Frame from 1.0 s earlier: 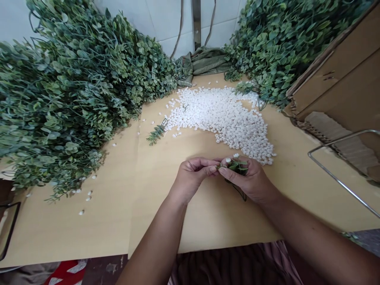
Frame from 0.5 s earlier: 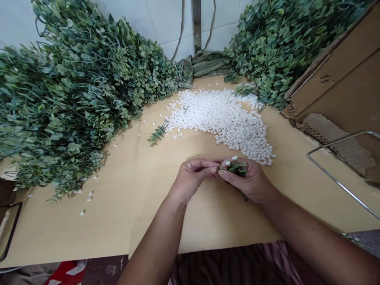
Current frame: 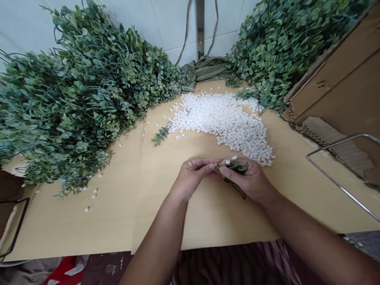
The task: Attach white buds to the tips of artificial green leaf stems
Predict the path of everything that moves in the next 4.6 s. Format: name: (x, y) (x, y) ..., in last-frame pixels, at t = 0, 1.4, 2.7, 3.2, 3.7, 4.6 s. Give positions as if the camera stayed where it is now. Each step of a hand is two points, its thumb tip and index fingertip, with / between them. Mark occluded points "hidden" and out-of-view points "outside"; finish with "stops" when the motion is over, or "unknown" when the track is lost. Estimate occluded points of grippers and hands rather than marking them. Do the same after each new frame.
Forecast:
small green leaf sprig: (161, 135) (161, 135) (161, 135) (159, 134) (178, 142) (224, 155)
left hand: (220, 166)/(218, 164) (221, 164)/(221, 163) (220, 162)/(220, 160) (158, 143)/(151, 136) (162, 148)/(168, 147) (218, 155)/(207, 152)

